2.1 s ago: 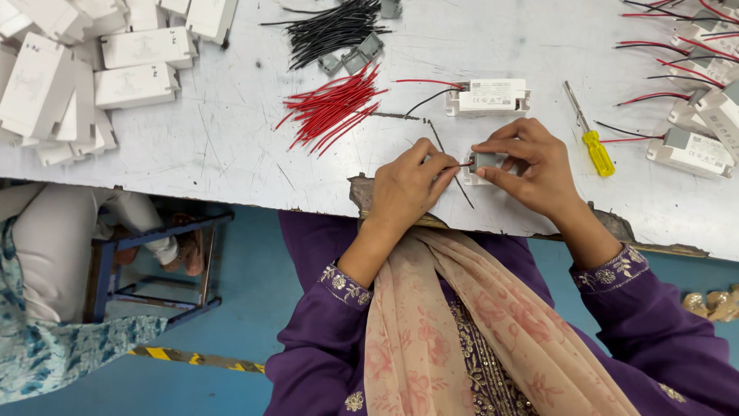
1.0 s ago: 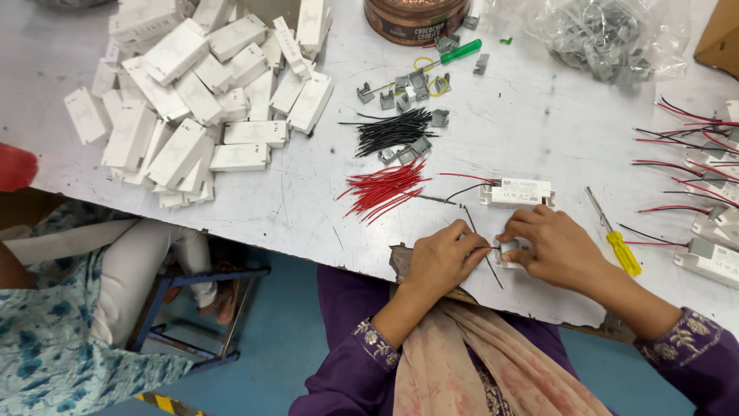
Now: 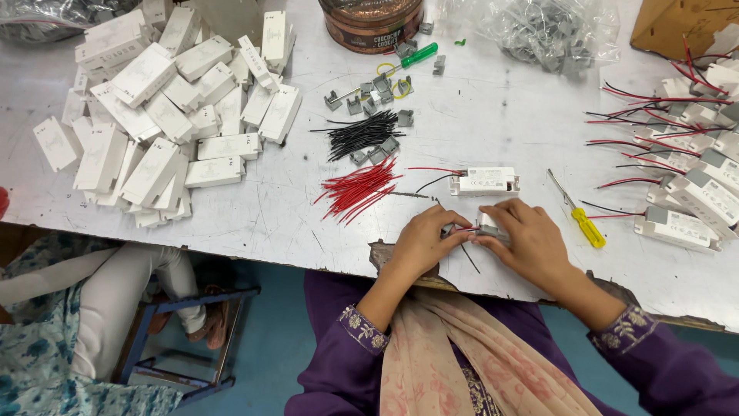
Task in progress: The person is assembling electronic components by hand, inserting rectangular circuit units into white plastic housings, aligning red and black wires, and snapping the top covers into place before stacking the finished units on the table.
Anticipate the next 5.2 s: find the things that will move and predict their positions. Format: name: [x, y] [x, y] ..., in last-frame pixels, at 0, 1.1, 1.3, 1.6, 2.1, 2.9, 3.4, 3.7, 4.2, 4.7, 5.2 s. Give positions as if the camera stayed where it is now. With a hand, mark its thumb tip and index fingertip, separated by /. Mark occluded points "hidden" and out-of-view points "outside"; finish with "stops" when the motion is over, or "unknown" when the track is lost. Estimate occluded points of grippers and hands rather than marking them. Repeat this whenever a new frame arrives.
small grey snap cover: [448, 230] [409, 229] [410, 229] [410, 229] [412, 223] [414, 225] stops
left hand: [471, 234]/[467, 225] [434, 210]/[430, 212] [436, 212]/[432, 213] [438, 213]/[433, 213] [437, 211]/[433, 212] [439, 214]/[435, 215] stops
right hand: [476, 242]/[483, 210] [482, 239]/[483, 217] [483, 239]/[482, 223] [481, 237]/[480, 220] [492, 252]/[484, 228] [469, 247]/[477, 230] [482, 245]/[479, 214] [478, 245]/[479, 221] [474, 240]/[481, 218] stops

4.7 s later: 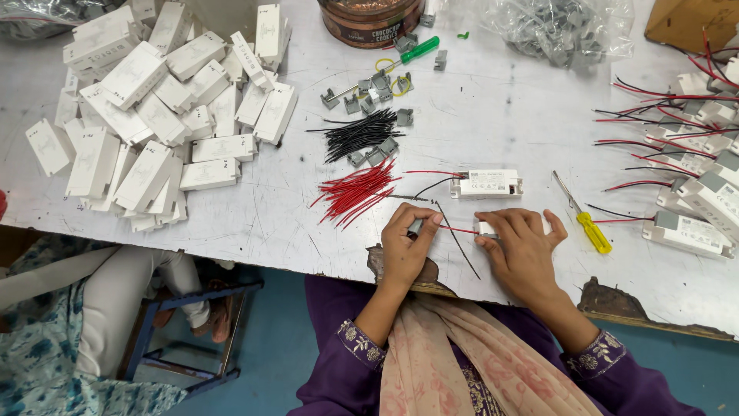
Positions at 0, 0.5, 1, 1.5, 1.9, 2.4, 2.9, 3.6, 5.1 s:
white driver unit with red and black wires: [493, 228] [503, 226] [581, 214] [570, 237] outside outside stops
white driver unit with red and black wires: [486, 183] [486, 183] [486, 183] [486, 183] [486, 183] [486, 183] [506, 217] [525, 232] [520, 219]
small grey snap cover: hidden hidden [528, 214] [518, 230] outside hidden hidden hidden hidden
small grey snap cover: [415, 228] [417, 229] [414, 228] [414, 226] [418, 228] [415, 218] [422, 221] [468, 260] [505, 184]
left hand: [441, 216]/[436, 217] [443, 219]/[438, 219] [439, 217]/[434, 220] [439, 217]/[434, 220] [440, 220]/[436, 221] [431, 217]/[430, 208] [433, 220]/[440, 214] [472, 267]/[472, 249] [491, 207]/[487, 196]
right hand: [480, 238]/[479, 217] [476, 239]/[482, 218] [514, 229]/[527, 208] [523, 253]/[534, 219] [730, 195]/outside [503, 188]/[502, 157] [498, 233]/[497, 200] [481, 272]/[477, 262] [508, 195]/[510, 176]

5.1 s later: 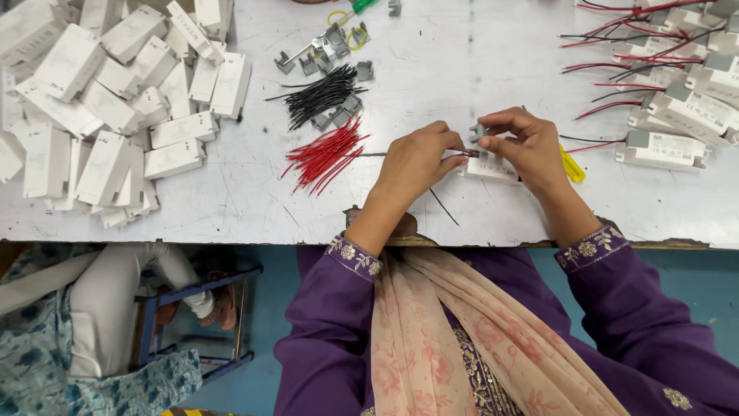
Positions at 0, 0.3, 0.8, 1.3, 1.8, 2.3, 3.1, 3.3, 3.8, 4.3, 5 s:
white driver unit with red and black wires: [494, 166] [487, 165] [480, 167] [484, 164] [483, 168] [482, 158] [468, 163] [468, 164] [463, 163] [463, 165] [467, 173]
small grey snap cover: [478, 133] [479, 153] [472, 161] [475, 163] [472, 165] [475, 162] [465, 173] [466, 172] [462, 172] [461, 173] [465, 183]
small grey snap cover: hidden [431, 162] hidden hidden hidden [428, 178] [383, 176] [385, 176] [389, 169] [397, 168] [396, 166]
left hand: [465, 158]/[459, 147] [454, 161]/[451, 156] [451, 166]/[448, 163] [454, 169]/[452, 166] [453, 172]/[451, 169] [446, 165]/[443, 160] [401, 156]/[403, 157] [403, 155]/[404, 157] [408, 150]/[408, 152] [417, 149]/[414, 153] [418, 149]/[417, 152]
right hand: [482, 143]/[482, 124] [475, 162]/[474, 141] [469, 170]/[467, 151] [469, 174]/[470, 159] [467, 181]/[474, 160] [464, 177]/[470, 140] [451, 178]/[462, 155] [450, 177]/[462, 155] [456, 174]/[454, 156] [453, 174]/[455, 158] [454, 193]/[457, 165]

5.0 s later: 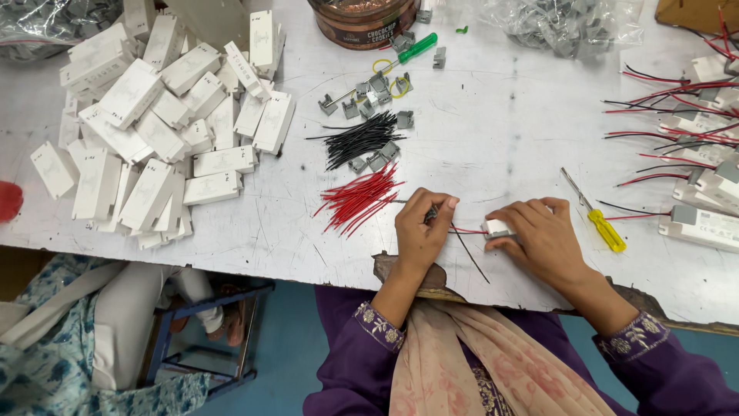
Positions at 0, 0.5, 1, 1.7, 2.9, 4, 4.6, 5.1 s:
white driver unit with red and black wires: [503, 228] [501, 224] [503, 230] [508, 230] [524, 222] [555, 202] [541, 214] [538, 206]
small grey snap cover: [499, 235] [490, 235] [499, 232] [501, 233] [497, 221] [549, 194] [552, 199] [541, 199]
right hand: [486, 244]/[492, 216] [482, 240]/[490, 222] [494, 241]/[489, 213] [490, 235]/[497, 216] [505, 231]/[502, 206] [532, 206]/[546, 179] [562, 189]/[538, 182] [549, 191]/[533, 191]

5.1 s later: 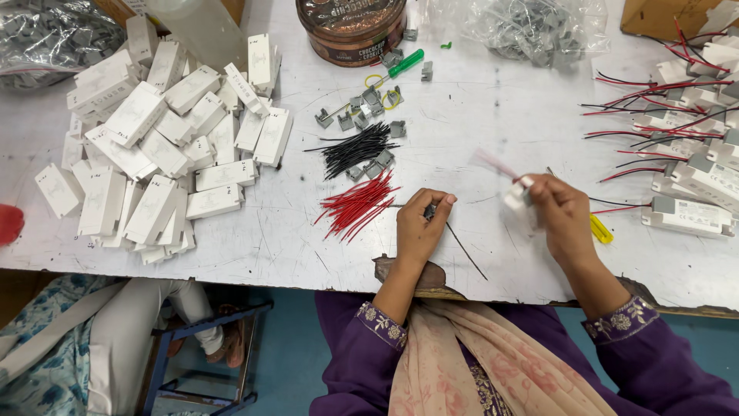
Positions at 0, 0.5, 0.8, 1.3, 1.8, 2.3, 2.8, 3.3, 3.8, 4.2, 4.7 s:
white driver unit with red and black wires: [525, 199] [537, 205] [533, 200] [547, 210] [600, 198] outside outside hidden hidden hidden hidden
small grey snap cover: [529, 194] [544, 187] [553, 183] [620, 153] [689, 121] outside hidden hidden hidden hidden hidden
small grey snap cover: [430, 211] [436, 213] [440, 215] [432, 214] [432, 212] [431, 215] [442, 216] [444, 212] [406, 205] [413, 153] hidden
left hand: [452, 197]/[450, 202] [459, 201]/[454, 203] [462, 205]/[457, 205] [454, 204]/[448, 208] [455, 203]/[449, 207] [455, 205]/[449, 209] [465, 208]/[459, 208] [462, 203]/[458, 198] [417, 199]/[414, 185] [436, 157]/[425, 142] [331, 130]/[309, 116]
right hand: [536, 185]/[522, 187] [572, 174]/[551, 170] [546, 179]/[536, 169] [525, 203]/[527, 186] [584, 216]/[597, 190] outside [546, 234]/[544, 219] [545, 208]/[533, 209] [552, 235]/[541, 233] [537, 248]/[528, 246] [534, 250]/[528, 248]

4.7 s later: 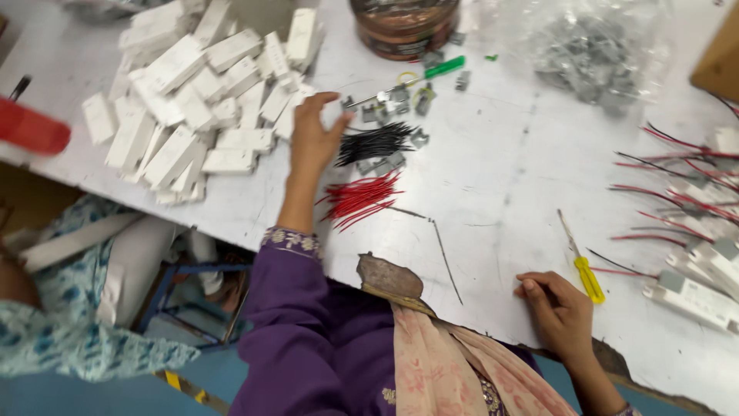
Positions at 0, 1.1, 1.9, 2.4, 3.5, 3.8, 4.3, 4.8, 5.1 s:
white plastic housing: [303, 35] [303, 40] [341, 20] [485, 226] [492, 218] [486, 214] [492, 214] stops
white plastic housing: [278, 60] hidden hidden [497, 259] [511, 243] [502, 242] stops
white plastic housing: hidden hidden hidden [435, 276] hidden hidden [433, 230] [445, 204] [426, 221]
left hand: [352, 117]/[334, 98] [321, 70]/[293, 31] [346, 53]/[322, 31] [464, 232]/[484, 225] [449, 229]/[458, 194] [456, 227]/[457, 210] [462, 207]/[463, 180] [436, 183]/[460, 158] [416, 193]/[454, 172]
right hand: [528, 283]/[523, 279] [523, 282]/[524, 277] [524, 285]/[524, 277] [524, 232]/[520, 203] [522, 232]/[532, 214] [508, 236]/[512, 225] [506, 232]/[525, 214] stops

